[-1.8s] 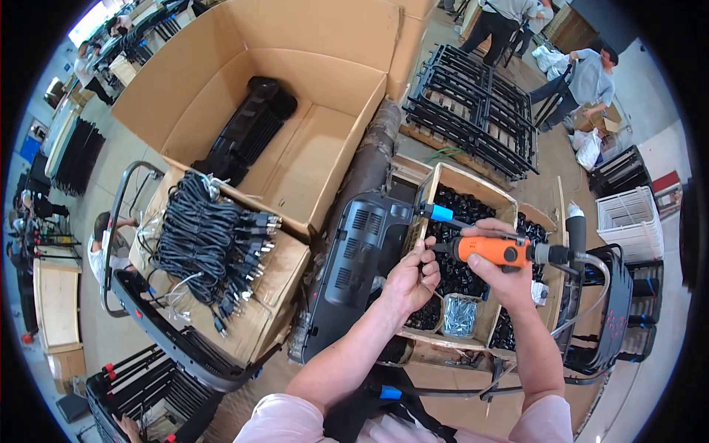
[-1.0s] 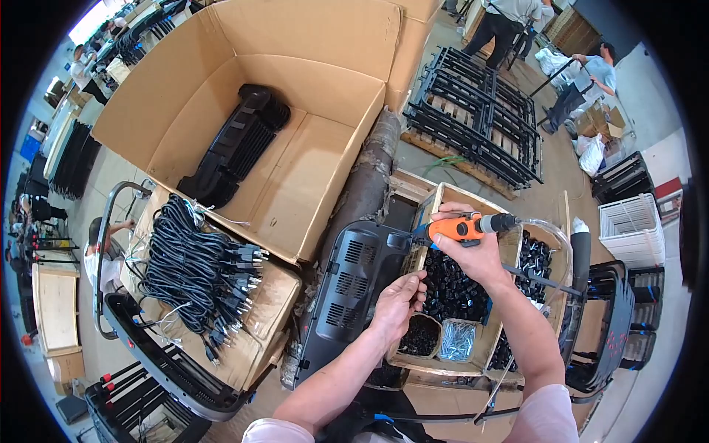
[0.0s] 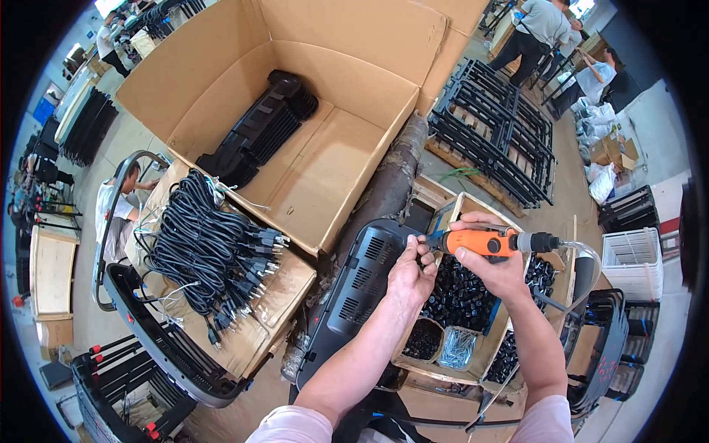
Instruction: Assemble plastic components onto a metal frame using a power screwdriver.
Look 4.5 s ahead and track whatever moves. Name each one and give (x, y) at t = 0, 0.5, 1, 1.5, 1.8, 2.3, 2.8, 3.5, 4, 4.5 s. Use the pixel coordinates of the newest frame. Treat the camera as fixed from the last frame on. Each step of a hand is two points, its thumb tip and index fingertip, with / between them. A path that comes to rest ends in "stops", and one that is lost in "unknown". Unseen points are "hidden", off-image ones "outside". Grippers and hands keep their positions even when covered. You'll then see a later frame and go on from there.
orange power screwdriver: (483, 241) (462, 220) (437, 213) (435, 214) (442, 256) (416, 252) (381, 234) (501, 352) (535, 379) (498, 306)
left hand: (408, 237)/(421, 239) (414, 243)/(427, 242) (412, 262)/(419, 269) (393, 258)/(405, 260) (372, 252)/(390, 251) (371, 255)/(390, 253) (388, 326)/(404, 325) (379, 369)/(390, 371) (408, 380)/(396, 380) (435, 307)/(437, 300)
right hand: (459, 253)/(466, 219) (440, 230)/(446, 200) (419, 227)/(422, 207) (420, 227)/(423, 199) (425, 266)/(426, 225) (401, 261)/(404, 220) (370, 244)/(370, 221) (467, 339)/(486, 300) (513, 371)/(530, 349) (481, 303)/(488, 296)

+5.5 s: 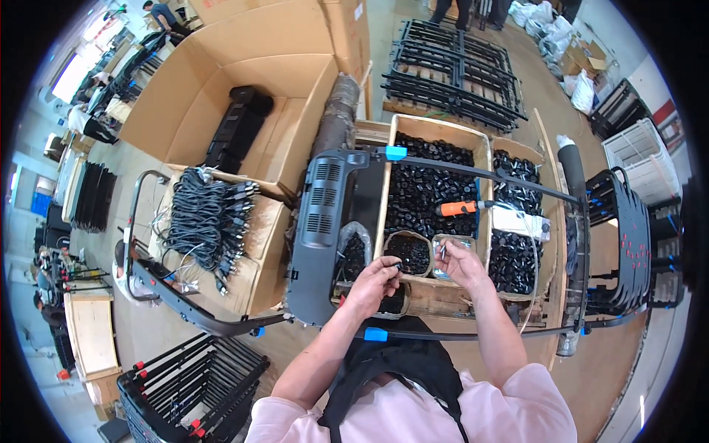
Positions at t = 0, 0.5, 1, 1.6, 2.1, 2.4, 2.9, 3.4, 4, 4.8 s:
left hand: (394, 268)/(397, 262) (362, 286)/(369, 280) (328, 289)/(338, 292) (305, 308)/(320, 305) (308, 298)/(318, 289) (311, 285)/(324, 278) (329, 267)/(342, 269) (328, 225)/(345, 224) (336, 251)/(354, 249) (397, 238)/(404, 240)
right hand: (447, 240)/(441, 243) (373, 270)/(372, 268) (333, 300)/(329, 286) (306, 276)/(302, 262) (325, 270)/(314, 258) (316, 259)/(312, 248) (333, 251)/(330, 248) (334, 229)/(330, 217) (315, 189)/(304, 178) (411, 258)/(412, 256)

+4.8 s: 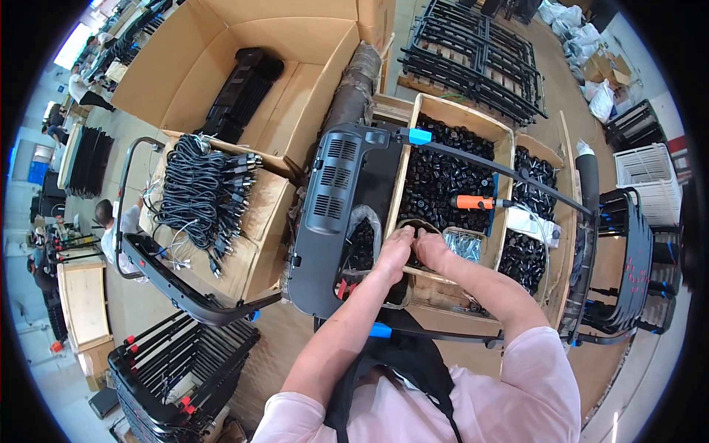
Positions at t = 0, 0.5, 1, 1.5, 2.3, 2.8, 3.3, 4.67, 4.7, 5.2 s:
orange power screwdriver: (474, 203) (474, 203) (465, 195) (482, 189) (399, 189) (392, 171) (358, 138) (318, 123) (319, 124) (339, 149)
left hand: (409, 227)/(414, 229) (414, 228)/(422, 232) (432, 223)/(436, 235) (433, 222)/(440, 226) (343, 186)/(355, 185) (340, 179)/(350, 175) (356, 190)/(372, 196) (338, 192)/(347, 189) (337, 190)/(346, 188) (324, 182)/(335, 179)
right hand: (418, 247)/(418, 245) (430, 241)/(428, 231) (463, 195)/(470, 191) (462, 189)/(471, 179) (392, 198)/(404, 163) (386, 177)/(399, 148) (352, 148)/(362, 120) (316, 142)/(319, 121) (317, 142)/(319, 121) (336, 165)/(339, 131)

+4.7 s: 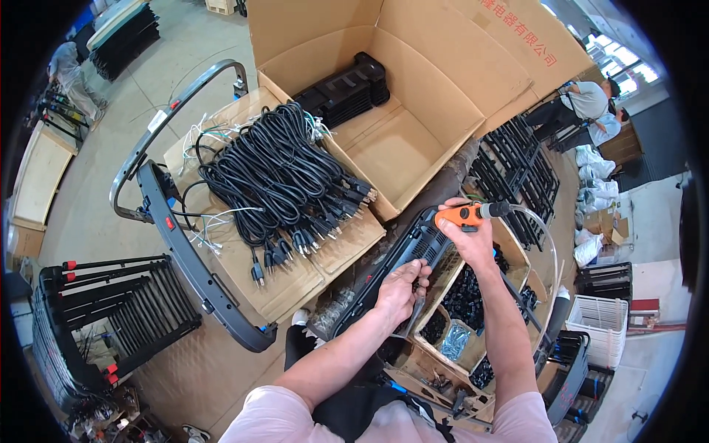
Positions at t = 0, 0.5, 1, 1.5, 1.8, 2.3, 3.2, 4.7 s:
orange power screwdriver: (463, 216) (484, 257) (485, 265) (475, 252) (467, 245) (455, 232) (453, 344) (426, 328)
left hand: (417, 262)/(425, 263) (406, 247)/(416, 250) (410, 248)/(419, 249) (415, 258)/(427, 262) (425, 284)/(436, 287) (406, 309)/(413, 309) (379, 309)/(390, 309) (365, 331)/(374, 332)
right hand: (443, 222)/(450, 204) (464, 260)/(475, 233) (467, 269)/(478, 242) (455, 256)/(467, 231) (448, 248)/(460, 224) (435, 239)/(442, 219) (432, 350)/(448, 319) (401, 333)/(415, 302)

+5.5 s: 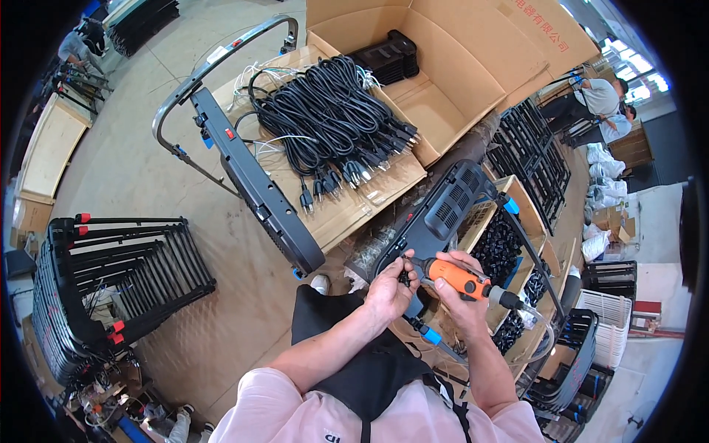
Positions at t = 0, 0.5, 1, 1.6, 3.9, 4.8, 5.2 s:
orange power screwdriver: (460, 279) (438, 265) (503, 308) (451, 432) (442, 334) stops
metal frame with black plastic console: (435, 224) (435, 224) (435, 224) (435, 224) (260, 25) (294, 220) (285, 204)
left hand: (397, 256)/(411, 254) (401, 266)/(413, 266) (403, 272)/(414, 275) (473, 265)/(472, 261) (200, 355)/(208, 319) (217, 182)/(216, 170) (153, 94)/(151, 94)
right hand: (440, 283)/(454, 255) (420, 269)/(426, 248) (478, 315)/(499, 288) (441, 423)/(445, 418) unknown

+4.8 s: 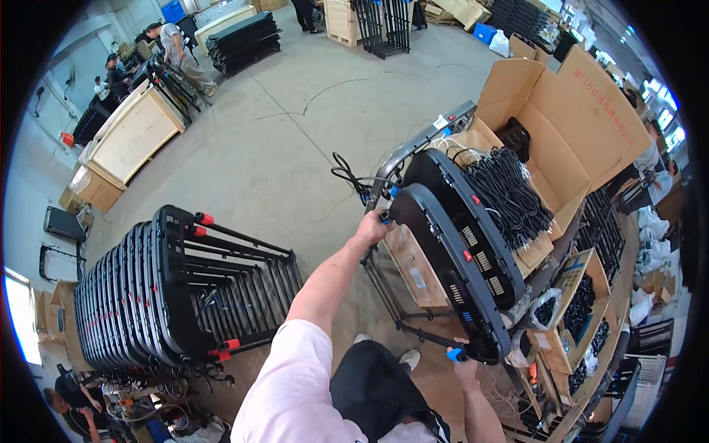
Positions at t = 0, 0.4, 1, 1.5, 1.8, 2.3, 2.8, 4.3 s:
metal frame with black plastic console: (452, 271) (439, 257) (437, 255) (452, 235) stops
bare metal frame with blue clips: (421, 138) (421, 138) (352, 95) (278, 108) (247, 119) (226, 302) outside (581, 234)
left hand: (395, 226)/(390, 215) (380, 129)/(370, 126) (338, 121)/(329, 123) (285, 134)/(277, 142) (257, 141)/(250, 154) (255, 326)/(272, 310) unknown
right hand: (450, 350)/(458, 342) (450, 337)/(458, 328) (486, 311)/(504, 284) (491, 299)/(505, 268) (469, 318)/(476, 294) (363, 388)/(374, 351) outside outside

